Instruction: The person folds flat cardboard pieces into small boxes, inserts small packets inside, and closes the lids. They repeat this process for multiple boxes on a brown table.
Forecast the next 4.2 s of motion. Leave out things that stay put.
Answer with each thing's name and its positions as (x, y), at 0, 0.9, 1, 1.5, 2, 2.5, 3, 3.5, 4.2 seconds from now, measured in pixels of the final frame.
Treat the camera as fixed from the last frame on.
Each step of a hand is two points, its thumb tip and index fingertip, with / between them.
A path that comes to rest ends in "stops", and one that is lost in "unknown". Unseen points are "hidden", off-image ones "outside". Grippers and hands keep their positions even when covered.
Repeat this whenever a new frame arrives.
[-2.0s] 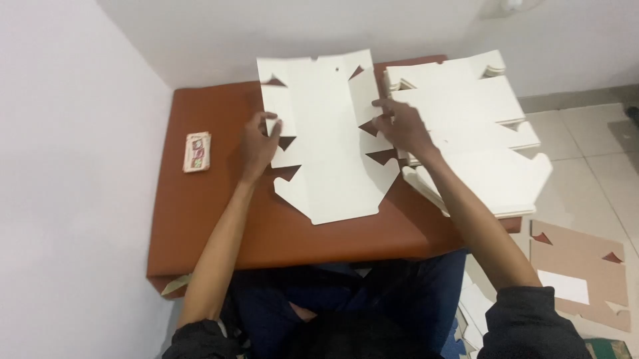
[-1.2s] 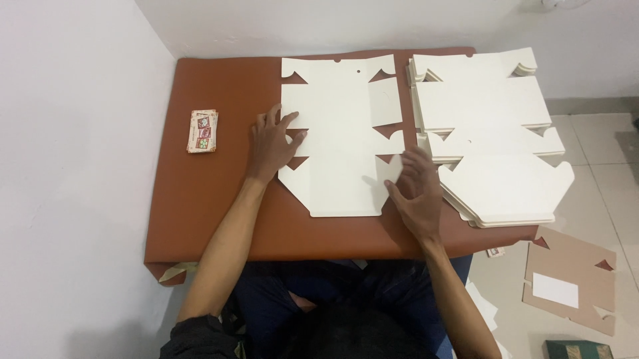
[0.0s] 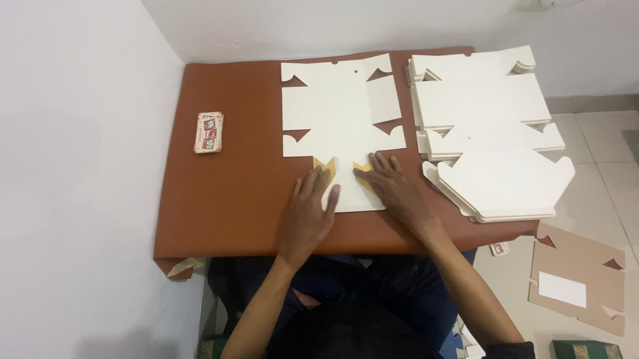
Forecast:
left hand: (341, 187)/(328, 171) (305, 188)/(303, 168) (305, 189)/(314, 179) (334, 214)/(323, 192) (335, 204)/(322, 192) (339, 206)/(323, 189) (334, 205)/(323, 185) (332, 206)/(324, 190) (296, 150)/(286, 135)
right hand: (370, 181)/(355, 176) (390, 178)/(377, 161) (386, 181)/(378, 172) (361, 218)/(370, 188) (358, 200)/(371, 188) (359, 201)/(371, 188) (378, 153)/(399, 134) (356, 145)/(362, 126) (358, 152)/(352, 151)

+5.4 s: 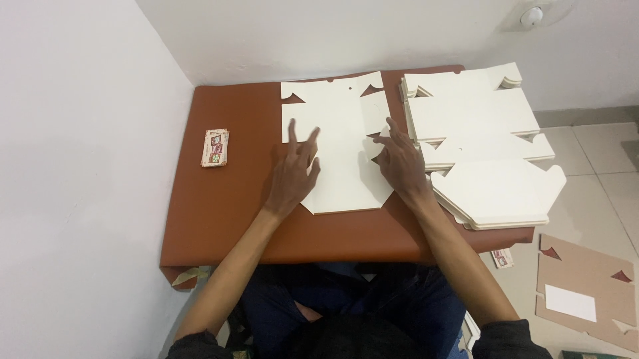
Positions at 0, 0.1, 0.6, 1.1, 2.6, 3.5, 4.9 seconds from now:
white cardboard box blank with yellow printed outside: (337, 144) (337, 143) (336, 144) (339, 159) (331, 149) (332, 154) (331, 157)
left hand: (315, 160)/(318, 128) (324, 161)/(321, 141) (319, 224)/(325, 176) (314, 227)/(322, 217) (325, 158)/(303, 131) (317, 165)/(301, 128) (288, 169)/(304, 171)
right hand: (388, 150)/(377, 143) (383, 151)/(380, 146) (361, 174)/(365, 154) (372, 240)/(364, 197) (335, 161)/(341, 133) (348, 158)/(349, 129) (352, 159)/(354, 162)

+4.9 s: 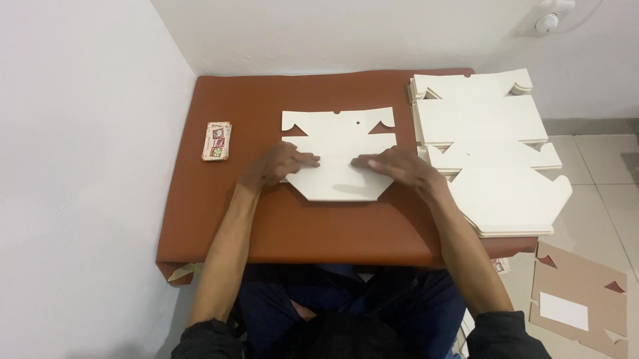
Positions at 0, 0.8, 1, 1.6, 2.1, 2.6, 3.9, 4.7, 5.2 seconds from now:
white cardboard box blank with yellow printed outside: (338, 157) (339, 158) (337, 173) (326, 175) (337, 154) (335, 144) (334, 140) (335, 133) (336, 131)
left hand: (293, 167)/(309, 170) (355, 193)/(349, 163) (330, 213)/(340, 186) (322, 193)/(305, 162) (304, 126)/(317, 112) (301, 122)/(272, 99) (299, 125)/(265, 92) (310, 164)/(323, 147) (328, 168)/(334, 146)
right hand: (362, 161)/(361, 163) (360, 155)/(359, 155) (358, 159)/(353, 155) (351, 182)/(360, 180) (348, 194)/(346, 186) (348, 148)/(363, 126) (351, 220)/(343, 173) (351, 156)/(347, 142) (341, 166)/(337, 144)

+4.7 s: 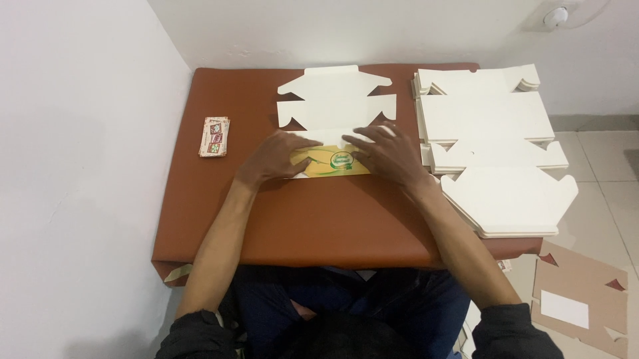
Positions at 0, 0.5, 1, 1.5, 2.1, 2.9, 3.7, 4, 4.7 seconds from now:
white cardboard box blank with yellow printed outside: (335, 130) (336, 127) (330, 131) (333, 137) (333, 137) (336, 137) (337, 136) (335, 139) (333, 144)
left hand: (310, 161)/(323, 144) (328, 165)/(334, 143) (306, 138)/(321, 144) (315, 201)/(321, 147) (311, 201)/(317, 147) (293, 187)/(283, 174) (326, 205)/(318, 168) (304, 207)/(300, 188) (334, 222)/(328, 200)
right hand: (352, 154)/(347, 139) (341, 164)/(338, 141) (369, 166)/(365, 160) (380, 199)/(400, 176) (359, 207)/(360, 194) (361, 208)/(357, 198) (363, 206)/(367, 174) (389, 198)/(387, 178) (381, 201)/(384, 188)

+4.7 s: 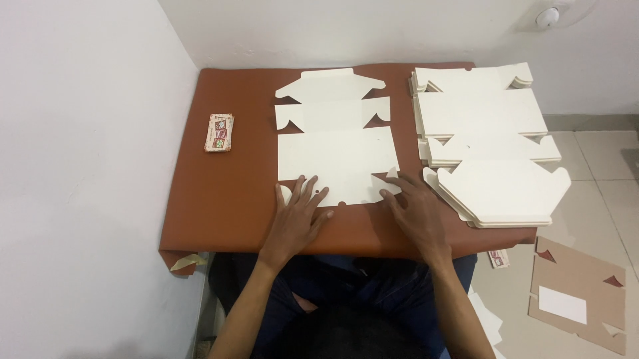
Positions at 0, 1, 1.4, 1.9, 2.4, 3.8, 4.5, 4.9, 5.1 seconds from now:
white cardboard box blank with yellow printed outside: (335, 137) (330, 137) (328, 138) (330, 139) (332, 137) (322, 140) (371, 139) (360, 138) (359, 137)
left hand: (336, 212)/(330, 191) (334, 211)/(329, 191) (334, 210)/(331, 191) (334, 210)/(331, 192) (293, 156)/(279, 147) (278, 161)/(277, 140) (312, 111)/(313, 102) (311, 170)/(312, 166) (324, 165)/(328, 159)
right hand: (381, 191)/(384, 179) (383, 149)/(390, 143) (374, 143)/(383, 120) (355, 155)/(350, 152) (352, 158)/(350, 156) (387, 111)/(382, 103) (417, 157)/(438, 145) (351, 157)/(345, 160) (348, 157)/(340, 156)

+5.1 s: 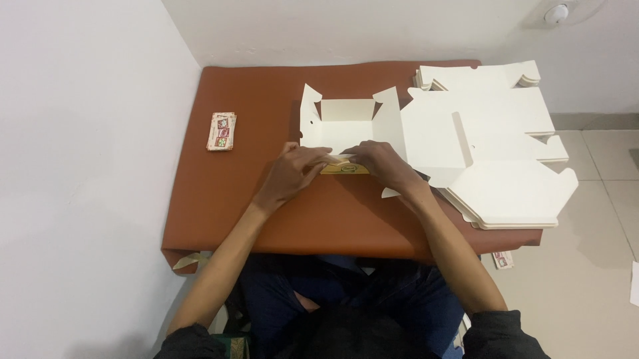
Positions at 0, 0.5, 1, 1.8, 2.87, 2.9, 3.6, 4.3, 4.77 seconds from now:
white cardboard box blank with yellow printed outside: (361, 137) (363, 135) (363, 135) (362, 135) (349, 128) (348, 128) (334, 152) (324, 122) (325, 116)
left hand: (326, 165)/(330, 159) (339, 167)/(338, 152) (337, 168)/(337, 161) (339, 170)/(342, 161) (339, 177)/(341, 164) (342, 181)/(344, 165) (314, 185)/(326, 175) (343, 150)/(350, 141) (335, 149)/(348, 129)
right hand: (350, 157)/(343, 156) (349, 161)/(343, 157) (407, 174)/(371, 148) (373, 161)/(375, 155) (364, 164)/(350, 161) (364, 163)/(348, 160) (381, 134)/(361, 130) (375, 156)/(365, 147) (369, 144)/(368, 136)

